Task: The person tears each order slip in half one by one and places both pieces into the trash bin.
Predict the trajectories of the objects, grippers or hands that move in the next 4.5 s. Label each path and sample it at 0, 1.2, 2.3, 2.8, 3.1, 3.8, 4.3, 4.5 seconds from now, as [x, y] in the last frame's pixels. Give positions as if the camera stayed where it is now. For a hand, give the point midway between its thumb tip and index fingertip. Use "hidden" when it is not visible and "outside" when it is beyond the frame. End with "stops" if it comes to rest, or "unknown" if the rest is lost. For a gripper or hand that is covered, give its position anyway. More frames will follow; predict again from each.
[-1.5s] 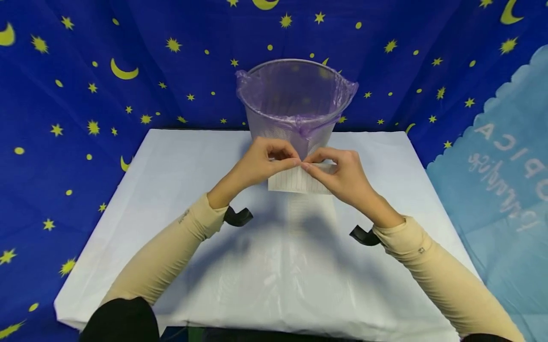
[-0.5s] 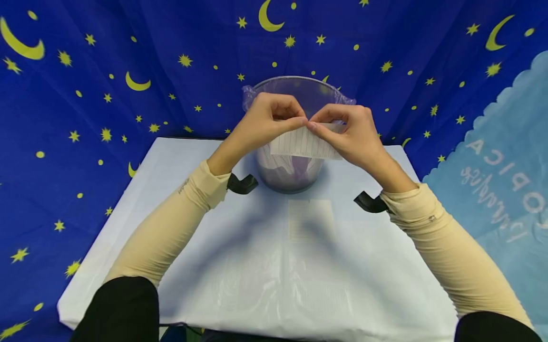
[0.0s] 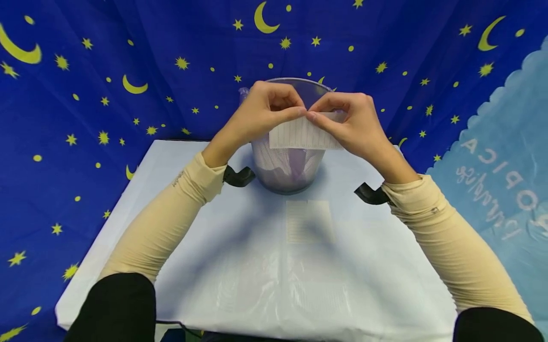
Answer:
white paper order slip: [305, 133] [297, 103] [297, 96] [294, 104] [277, 110] [268, 103] hidden hidden
left hand: [303, 112] [294, 83] [291, 93] [289, 95] [283, 93] [272, 87] [241, 79] [227, 79]
right hand: [307, 115] [297, 83] [298, 77] [300, 73] [306, 72] [316, 82] [351, 81] [366, 84]

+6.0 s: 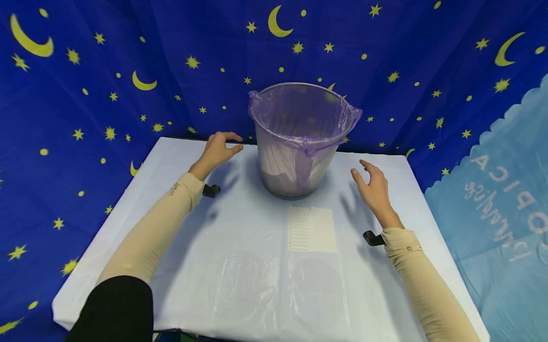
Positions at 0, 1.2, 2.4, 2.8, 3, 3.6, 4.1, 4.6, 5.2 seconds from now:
left hand: [240, 143] [240, 176] [239, 178] [250, 185] [259, 191] [285, 206] [291, 212] stops
right hand: [356, 165] [351, 190] [352, 193] [350, 195] [347, 196] [335, 199] [333, 199] [332, 200] [325, 208]

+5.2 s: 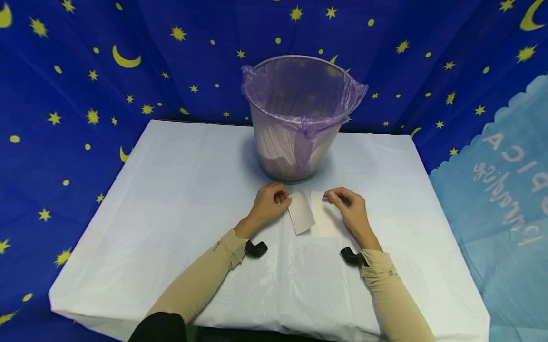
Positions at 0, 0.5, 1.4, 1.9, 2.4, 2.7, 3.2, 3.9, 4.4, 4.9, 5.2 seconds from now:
white paper order slip: [301, 212] [304, 205] [307, 203] [305, 212] [303, 219] [303, 220] [305, 218] [305, 223] [305, 223] [304, 219] [303, 215]
left hand: [286, 199] [284, 199] [289, 196] [287, 194] [297, 203] [299, 205] [300, 205] [303, 209] [302, 209] [302, 206] [300, 204]
right hand: [326, 194] [315, 201] [319, 201] [313, 207] [310, 212] [308, 212] [308, 209] [305, 211] [305, 211] [304, 208] [302, 207]

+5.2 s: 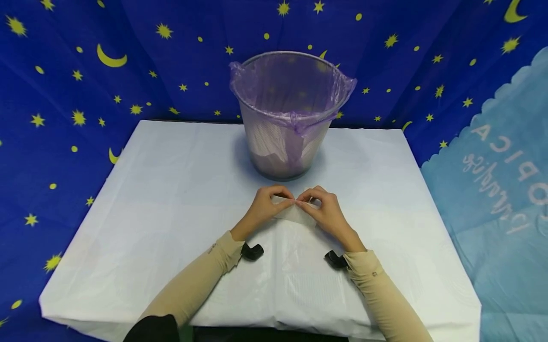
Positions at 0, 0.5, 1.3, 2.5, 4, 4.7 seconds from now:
white paper order slip: [296, 212] [294, 207] [299, 189] [300, 139] [305, 62] [298, 57]
left hand: [293, 201] [292, 197] [297, 175] [298, 120] [304, 32] [296, 30]
right hand: [295, 203] [294, 199] [300, 177] [302, 122] [309, 32] [301, 32]

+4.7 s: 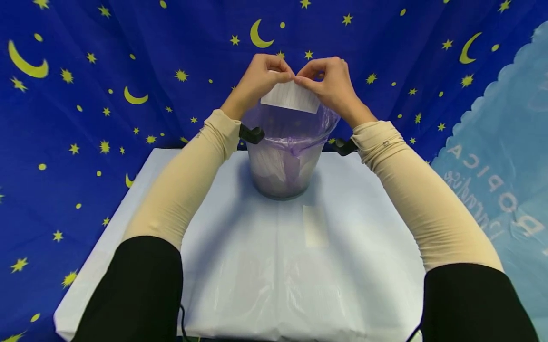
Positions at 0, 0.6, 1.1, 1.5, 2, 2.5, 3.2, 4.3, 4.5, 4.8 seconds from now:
white paper order slip: [292, 95] [292, 96] [289, 97] [278, 107] [269, 105] [261, 106] hidden hidden hidden hidden
left hand: [290, 75] [288, 78] [286, 85] [284, 89] [274, 88] [266, 89] [231, 89] [232, 134] [235, 145] [237, 160]
right hand: [293, 76] [294, 76] [293, 87] [298, 97] [312, 85] [314, 90] [355, 96] [349, 146] [344, 156] [342, 168]

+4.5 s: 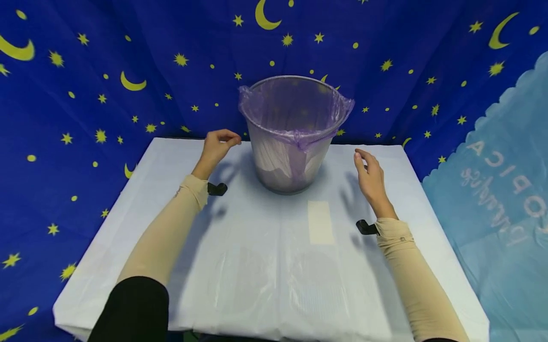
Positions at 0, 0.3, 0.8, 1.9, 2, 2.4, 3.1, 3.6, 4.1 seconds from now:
left hand: [237, 137] [240, 153] [243, 168] stops
right hand: [355, 151] [352, 164] [352, 175] [342, 184] stops

